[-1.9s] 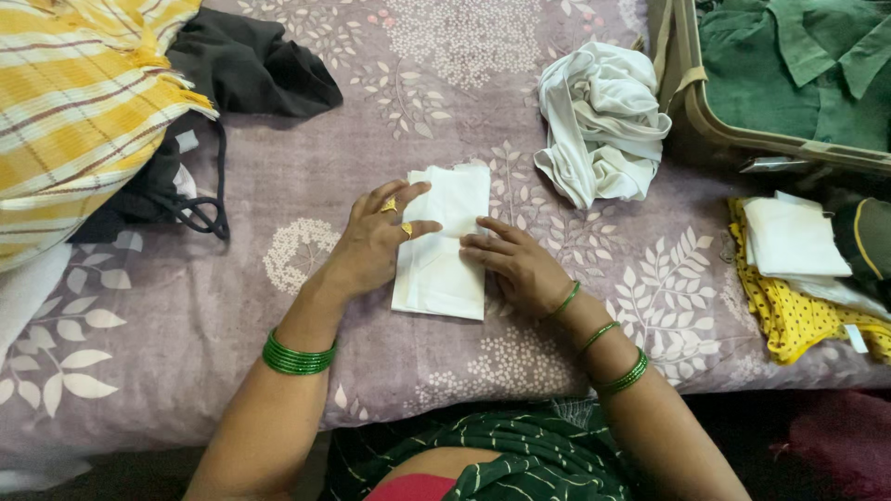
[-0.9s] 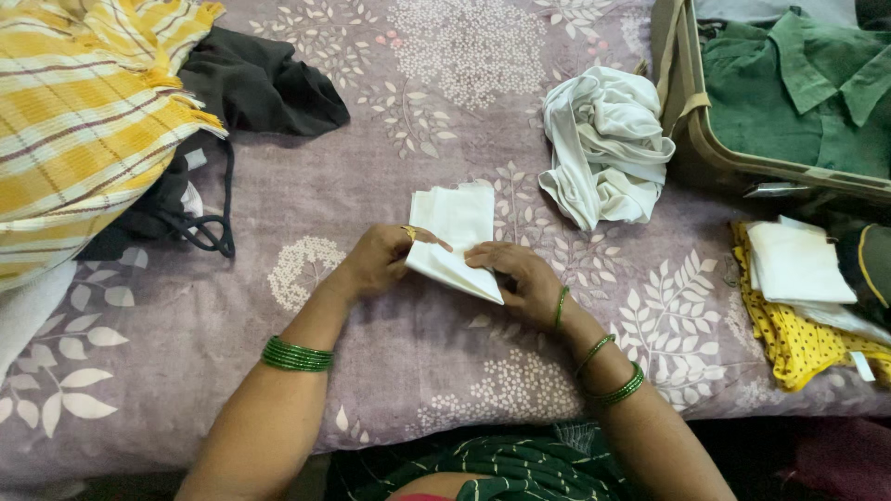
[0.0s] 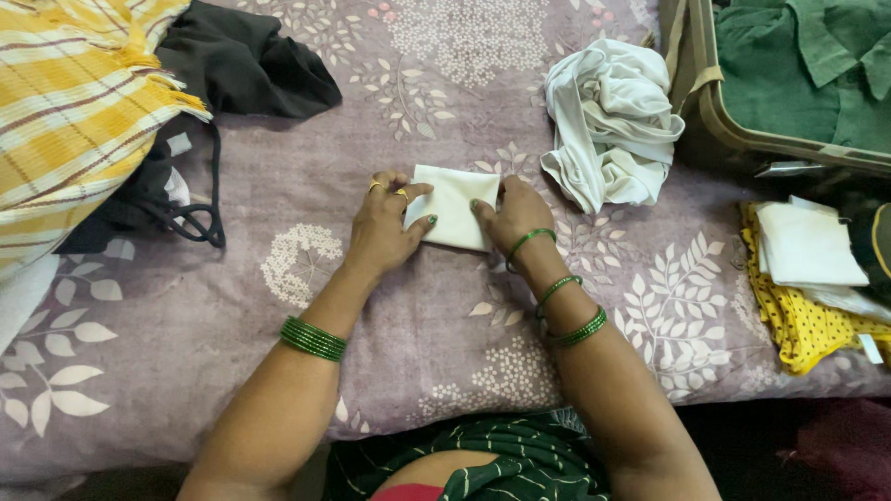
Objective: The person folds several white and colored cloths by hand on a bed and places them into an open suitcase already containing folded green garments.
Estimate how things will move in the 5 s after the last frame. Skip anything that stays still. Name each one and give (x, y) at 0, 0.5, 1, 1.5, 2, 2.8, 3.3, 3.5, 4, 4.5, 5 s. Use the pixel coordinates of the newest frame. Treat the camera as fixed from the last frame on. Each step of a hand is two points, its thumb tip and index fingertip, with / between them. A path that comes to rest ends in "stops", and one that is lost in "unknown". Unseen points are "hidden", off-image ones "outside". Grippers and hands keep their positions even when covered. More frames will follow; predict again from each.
white folded handkerchief: (452, 207) (483, 204) (606, 221) (767, 238) (820, 223) (792, 201) (791, 207) (787, 219) (806, 236) stops
cream stained handkerchief: (626, 173) (626, 173) (626, 173) (626, 173) (626, 173) (626, 173) (626, 173) (626, 173) (626, 173) (626, 173) (601, 165)
left hand: (431, 220)/(428, 185) (435, 232)/(439, 188) (526, 267)/(542, 218) (687, 234)/(693, 205) (747, 201)/(762, 175) (737, 263)/(762, 214) (742, 272)/(757, 225) (720, 292)/(744, 238) (685, 307)/(717, 251) (590, 238)/(607, 204) (559, 209)/(569, 174)
right hand: (476, 205)/(501, 194) (503, 198)/(488, 184) (631, 219)/(608, 199) (774, 253)/(789, 225) (830, 247)/(842, 226) (743, 231)/(767, 195) (761, 231)/(759, 200) (748, 237)/(753, 207) (718, 252)/(727, 223) (622, 208)/(633, 180) (637, 193)/(636, 178)

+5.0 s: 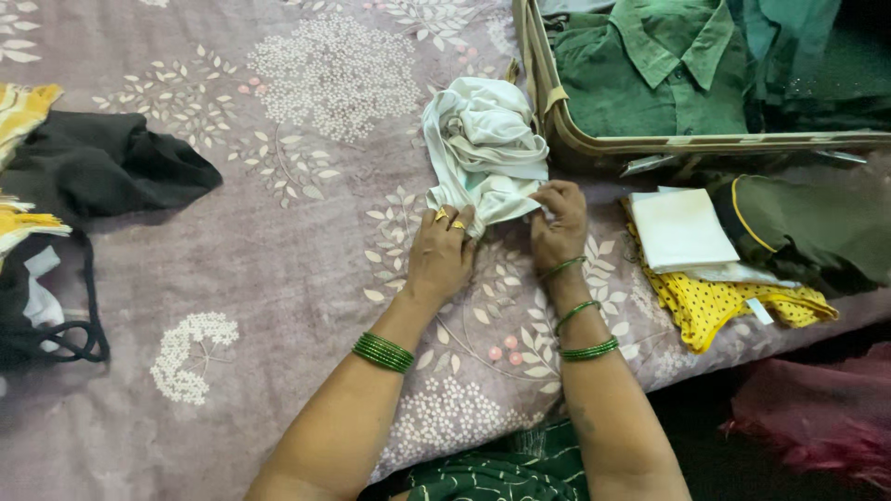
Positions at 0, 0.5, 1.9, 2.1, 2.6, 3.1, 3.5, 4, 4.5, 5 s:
cream stained handkerchief: (494, 195) (511, 190) (296, 152) (306, 156) (341, 159) (329, 139) (366, 162) (307, 161) (304, 159) (343, 163)
white strappy camisole: (483, 136) (484, 139) (458, 171) (462, 171) (560, 157) (521, 213) (534, 200) (561, 196) (594, 189) (561, 193)
left hand: (471, 240)/(471, 206) (429, 204)/(425, 194) (200, 166)/(251, 105) (227, 162)/(292, 113) (335, 156)/(362, 142) (351, 174)/(372, 148) (382, 192)/(414, 165) (270, 179)/(304, 145) (299, 170)/(314, 146) (368, 182)/(357, 154)
right hand: (540, 211)/(534, 198) (593, 172)/(585, 177) (431, 249)/(434, 175) (450, 221)/(449, 207) (681, 165)/(658, 134) (567, 222)/(558, 202) (487, 240)/(475, 188) (628, 176)/(639, 167) (627, 197)/(644, 165) (482, 260)/(473, 238)

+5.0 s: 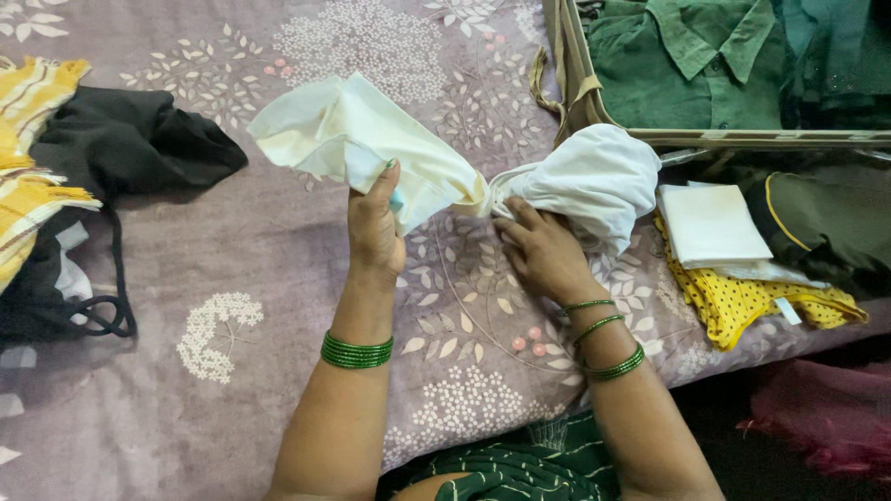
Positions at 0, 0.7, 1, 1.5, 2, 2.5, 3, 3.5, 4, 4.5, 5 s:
cream stained handkerchief: (369, 147) (426, 151) (417, 154) (435, 172) (400, 173) (435, 147) (447, 192) (422, 190) (414, 211) (394, 216) (404, 217)
white strappy camisole: (588, 184) (635, 191) (631, 207) stops
left hand: (393, 168)/(380, 139) (384, 161)/(416, 142) (407, 168)/(417, 148) (411, 184)/(420, 150) (385, 195)/(388, 141) (314, 173)/(345, 120) (388, 229)/(371, 183) (316, 244)/(329, 230) (317, 225)/(307, 207) (407, 303)/(423, 256) (421, 337)/(419, 334)
right hand: (502, 250)/(494, 228) (548, 223)/(550, 190) (516, 221)/(513, 207) (511, 217)/(544, 162) (494, 213)/(456, 205) (555, 163)/(589, 77) (538, 224)/(541, 186) (508, 241)/(515, 233) (518, 281)/(530, 300) (488, 173)/(481, 166) (472, 166)/(471, 150)

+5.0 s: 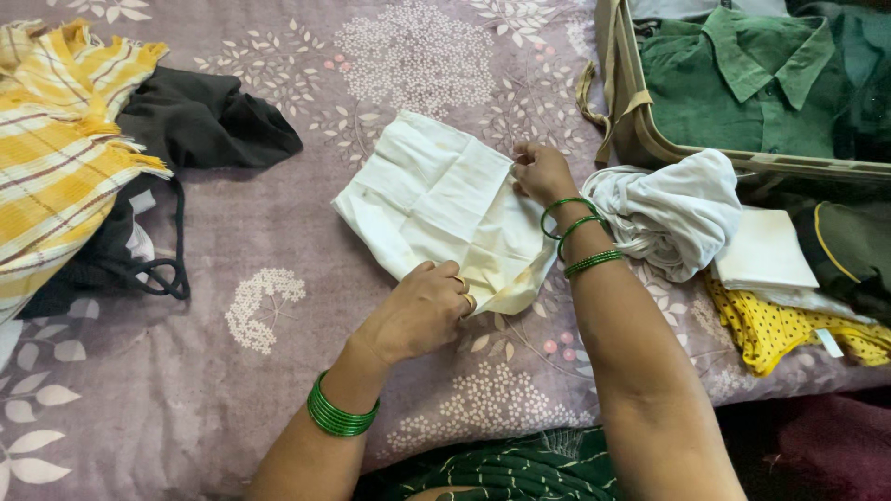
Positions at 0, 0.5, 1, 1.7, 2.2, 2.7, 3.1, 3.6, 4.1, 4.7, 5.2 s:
cream stained handkerchief: (445, 212) (466, 205) (523, 240) (542, 243) (481, 239) (464, 230) (473, 228) (477, 231) (476, 235) (455, 229) (442, 223)
left hand: (457, 324)/(457, 321) (457, 297)/(467, 288) (424, 256)/(436, 257) (370, 264)/(377, 224) (353, 208)/(354, 188) (349, 213)/(359, 196) (347, 220)/(364, 207) (357, 210)/(361, 212) (352, 226)/(359, 212) (331, 214)/(330, 193) (466, 320)/(479, 265)
right hand: (513, 169)/(512, 153) (543, 137)/(545, 134) (683, 90)/(688, 62) (782, 95)/(792, 93) (579, 144)/(558, 134) (553, 130)/(534, 118) (441, 257)/(429, 250) (415, 341)/(409, 327) (408, 348)/(407, 340) (442, 263)/(438, 217) (521, 222)/(550, 190)

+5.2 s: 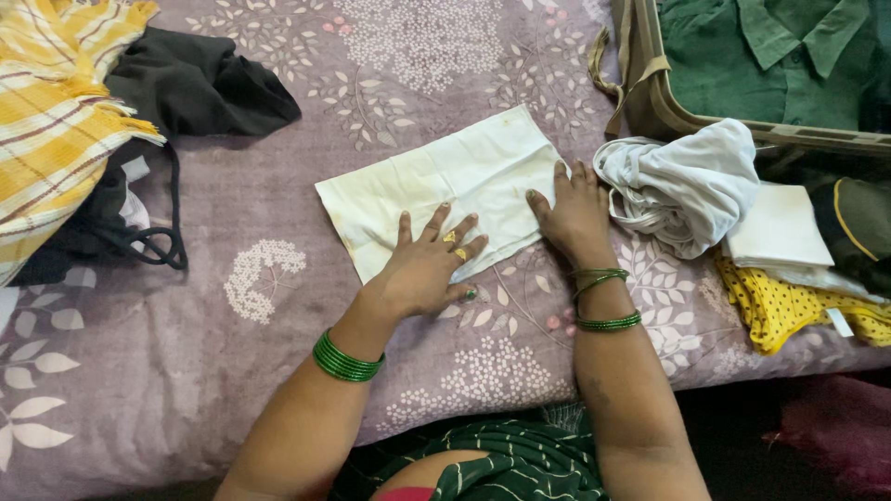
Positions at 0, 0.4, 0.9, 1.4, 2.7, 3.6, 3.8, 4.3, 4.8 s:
cream stained handkerchief: (448, 195) (451, 197) (456, 197) (461, 204) (493, 261) (470, 209) (470, 216) (484, 213) (495, 239)
left hand: (470, 294)/(485, 238) (449, 280)/(473, 253) (476, 256)/(478, 256) (490, 267)/(486, 264) (418, 191)/(433, 194) (404, 184)/(383, 145) (404, 184)/(398, 157) (409, 193)/(402, 184) (390, 167)/(389, 174)
right hand: (531, 196)/(563, 163) (561, 187)/(575, 161) (551, 211)/(543, 205) (531, 207)/(513, 197) (582, 165)/(564, 164) (565, 174)/(583, 136) (571, 166)/(577, 142) (587, 155)/(585, 145) (598, 144)/(594, 147)

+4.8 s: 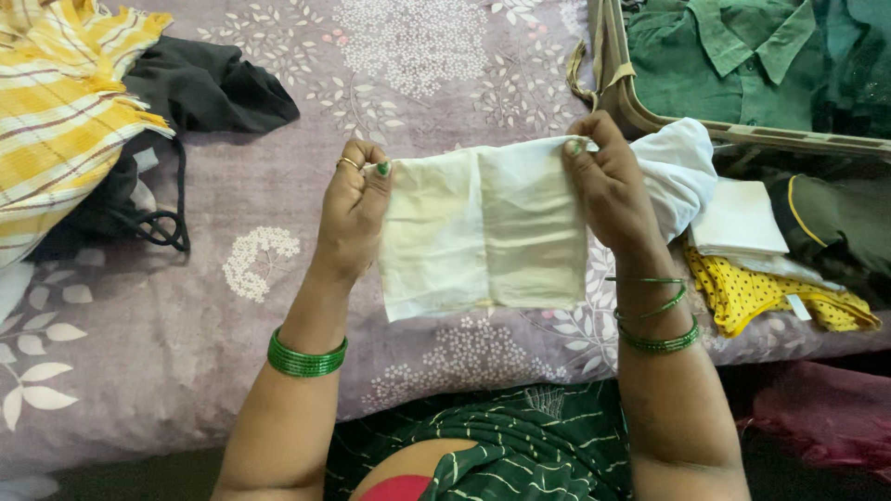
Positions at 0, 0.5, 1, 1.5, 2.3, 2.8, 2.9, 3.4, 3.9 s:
cream stained handkerchief: (483, 228) (469, 231) (472, 235) (448, 234) (443, 211) (468, 227) (473, 228) (503, 259) (503, 245)
left hand: (387, 163)/(387, 170) (416, 207)/(387, 174) (422, 211)/(426, 194) (423, 233)/(436, 200) (416, 194)/(431, 187) (447, 213)/(450, 201) (458, 221)/(459, 196) (480, 254)/(480, 256) (457, 241)/(481, 244)
right hand: (573, 142)/(570, 145) (528, 178)/(524, 175) (524, 225)/(517, 204) (476, 217)/(469, 176) (491, 198)/(484, 191) (492, 232)/(490, 202) (498, 234)/(494, 207) (536, 246)/(538, 248) (520, 247)/(519, 201)

